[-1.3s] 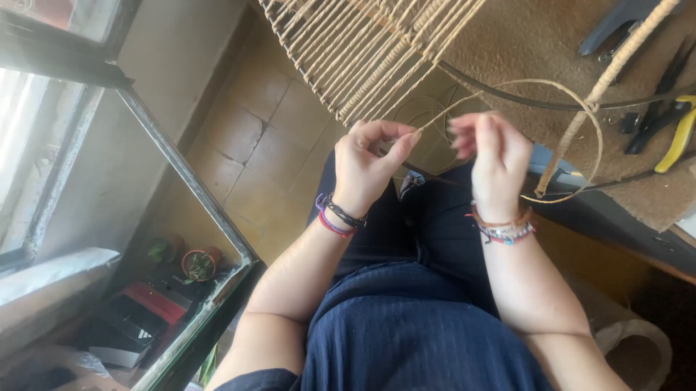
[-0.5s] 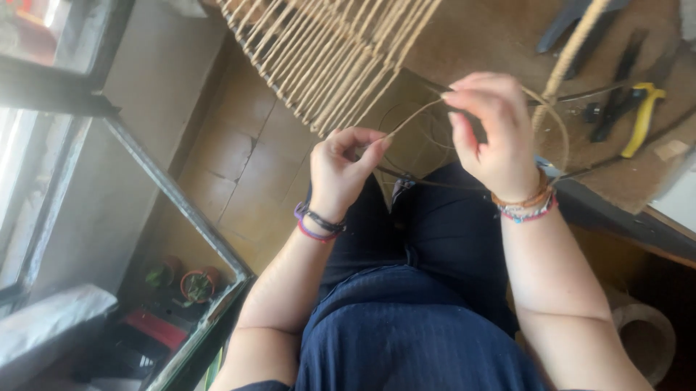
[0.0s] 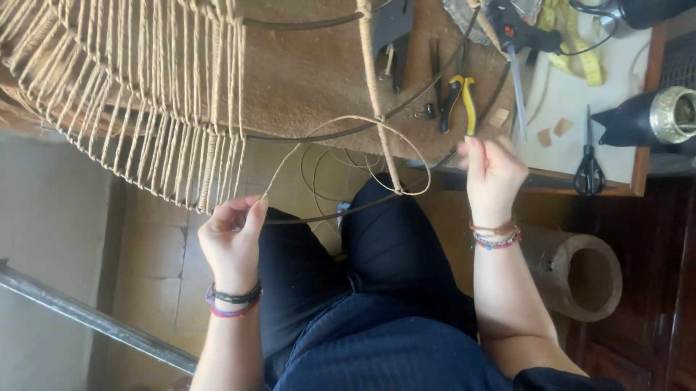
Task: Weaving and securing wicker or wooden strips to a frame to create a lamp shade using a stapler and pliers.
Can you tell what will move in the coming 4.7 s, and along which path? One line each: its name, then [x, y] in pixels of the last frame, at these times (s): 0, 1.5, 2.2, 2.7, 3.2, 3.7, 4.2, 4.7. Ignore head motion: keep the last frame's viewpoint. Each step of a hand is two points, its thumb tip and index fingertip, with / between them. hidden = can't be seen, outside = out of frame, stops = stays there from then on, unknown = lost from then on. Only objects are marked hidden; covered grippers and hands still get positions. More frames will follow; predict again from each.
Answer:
yellow and black needle-nose pliers: [461, 92] [327, 187] [319, 195] [320, 192] [315, 190] [311, 190] stops
loose tan wicker strand: [353, 117] [345, 120] [341, 123] [335, 124] [337, 124] [334, 122] stops
left hand: [264, 203]/[260, 202] [275, 202]/[269, 198] [272, 204]/[265, 201] [247, 200]/[255, 203] [266, 187]/[263, 191] [267, 189]/[264, 191] [255, 196]/[257, 192] [260, 192]/[259, 192]
right hand: [471, 136]/[463, 150] [351, 200]/[327, 174] [335, 195]/[320, 186] [334, 193]/[321, 189] [332, 196]/[310, 180] [328, 197]/[305, 181] [323, 192]/[312, 186] [323, 194]/[304, 181]

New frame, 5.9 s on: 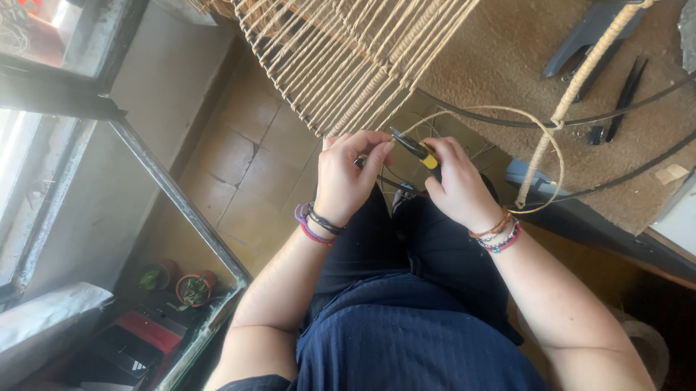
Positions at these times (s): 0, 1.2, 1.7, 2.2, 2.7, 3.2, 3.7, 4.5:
yellow and black needle-nose pliers: [427, 160] [435, 158] [427, 157] [438, 161] [627, 174] hidden hidden [636, 130]
grey plier stapler: [587, 41] [587, 41] [587, 41] [587, 41] [587, 41] [587, 41] [621, 16] [527, 179]
loose tan wicker strand: [498, 106] [499, 106] [497, 106] [511, 109] [504, 106] [497, 98] [512, 102] [479, 115]
left hand: [390, 144]/[391, 143] [391, 150]/[395, 137] [388, 149]/[391, 140] [394, 149]/[392, 145] [379, 151]/[382, 127] [386, 166]/[391, 142] [380, 163]/[382, 142] [380, 151]/[390, 160]
right hand: [434, 171]/[424, 143] [439, 170]/[432, 152] [431, 170]/[421, 145] [448, 184]/[439, 144] [593, 192]/[603, 190] [594, 59]/[617, 37] [599, 19]/[593, 26] [480, 231]/[466, 183]

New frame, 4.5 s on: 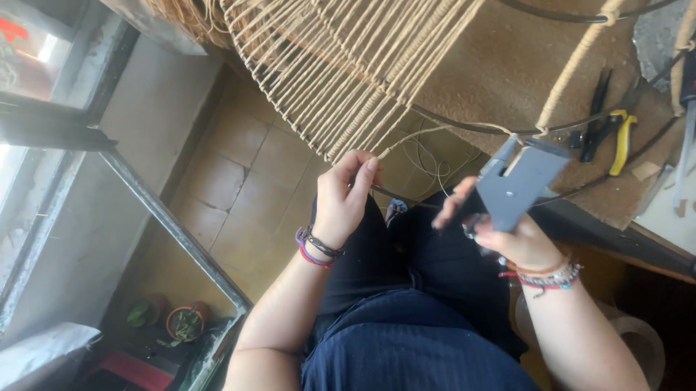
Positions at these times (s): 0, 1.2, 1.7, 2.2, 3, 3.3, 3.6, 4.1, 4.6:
yellow and black needle-nose pliers: [617, 128] [617, 128] [617, 128] [617, 128] [617, 128] [617, 128] [617, 128] [608, 113] [633, 184]
grey plier stapler: [511, 182] [427, 196] [429, 199] [429, 188] [466, 69] outside [466, 45] stops
loose tan wicker strand: [462, 124] [441, 115] [445, 115] [447, 114] [436, 124] [441, 121] [496, 121] [492, 110] [488, 113]
left hand: [371, 162]/[381, 170] [373, 178]/[380, 182] [376, 178]/[381, 182] [372, 174]/[378, 178] [383, 176]/[384, 166] [384, 173]/[385, 159] [391, 170]/[384, 169] [396, 162]/[386, 157] [382, 163]/[386, 155]
right hand: [471, 234]/[455, 189] [428, 208]/[420, 184] [427, 209]/[423, 188] [429, 204]/[426, 172] [456, 111]/[493, 57] [444, 37]/outside [566, 152]/[577, 141] [571, 138]/[628, 115] [606, 231]/[622, 184]

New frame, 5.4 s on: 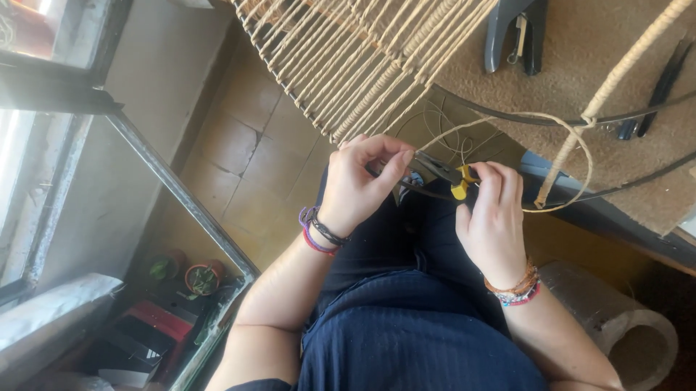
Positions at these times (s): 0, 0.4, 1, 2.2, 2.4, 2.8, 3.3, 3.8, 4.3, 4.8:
yellow and black needle-nose pliers: [461, 181] [460, 183] [454, 187] [455, 201] [452, 194] [451, 190] [469, 208] [521, 242] [641, 123] [647, 120]
black tweezers: [666, 85] [666, 85] [666, 85] [666, 85] [666, 85] [666, 85] [666, 85] [666, 85] [666, 85] [657, 67]
loose tan wicker strand: [527, 113] [526, 114] [525, 112] [524, 110] [524, 112] [512, 105] [520, 103] [541, 108] stops
left hand: [406, 154]/[411, 156] [406, 154]/[411, 156] [405, 152]/[410, 154] [405, 161]/[407, 158] [404, 157]/[406, 154] [400, 155]/[405, 153] [405, 155]/[409, 151] [503, 226]/[506, 213] [531, 224]/[539, 222] [477, 213]/[477, 208]
right hand: [470, 198]/[469, 162] [468, 199]/[467, 165] [465, 202]/[463, 170] [474, 231]/[453, 231] [456, 213]/[454, 185] [452, 208]/[452, 188] [462, 233]/[448, 216] [512, 259]/[492, 228] [600, 138]/[653, 123] [618, 94]/[635, 97]

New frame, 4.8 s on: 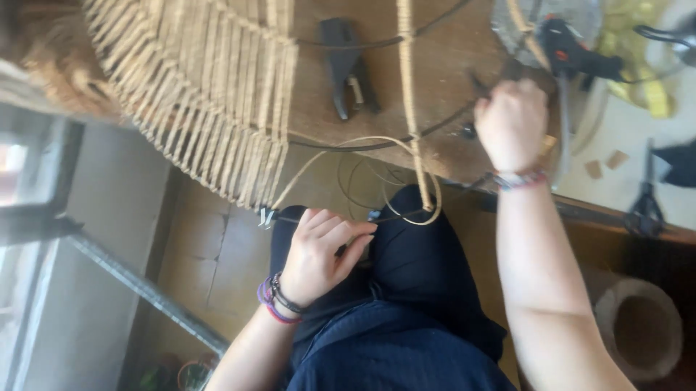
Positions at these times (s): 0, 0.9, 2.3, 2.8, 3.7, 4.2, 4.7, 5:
yellow and black needle-nose pliers: [491, 123] [460, 120] stops
black tweezers: [480, 85] [312, 220] [289, 210] [300, 213] [296, 216] [304, 214] [302, 213] [297, 213]
left hand: [372, 233]/[372, 229] [313, 199]/[313, 188] [312, 198]/[313, 189] [311, 199]/[313, 192] [305, 199]/[307, 192] [304, 199]/[306, 193] [304, 198]/[306, 190] [313, 197]/[310, 191]
right hand: [486, 104]/[498, 103] [363, 223]/[363, 211] [356, 218]/[348, 208] [356, 218]/[353, 209] [354, 211]/[344, 202] [356, 214]/[349, 206] [353, 211]/[346, 201] [359, 213]/[351, 204]

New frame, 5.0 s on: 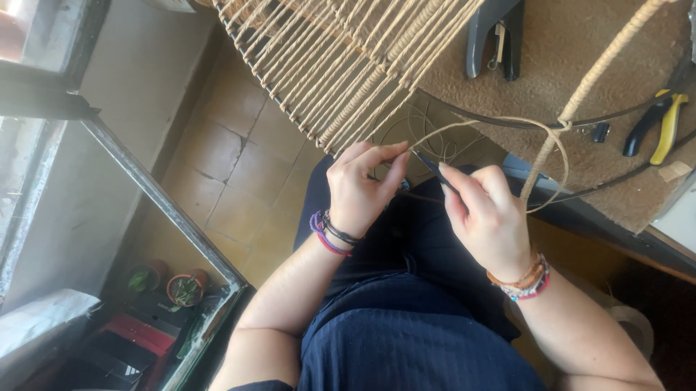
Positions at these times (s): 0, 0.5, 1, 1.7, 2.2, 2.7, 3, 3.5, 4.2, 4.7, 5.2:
black tweezers: [439, 175] [446, 190] [433, 184] [430, 179] [433, 180] [429, 177] [427, 175] [429, 174] [421, 166] [431, 176] [426, 174]
right hand: [446, 185]/[441, 173] [452, 203]/[449, 193] [438, 194]/[434, 182] [436, 191]/[430, 179] [433, 185]/[429, 173] [429, 185]/[426, 174] [434, 184]/[427, 171] [433, 185]/[429, 171] [437, 178]/[420, 164] [432, 183]/[425, 166] [430, 182]/[424, 168]

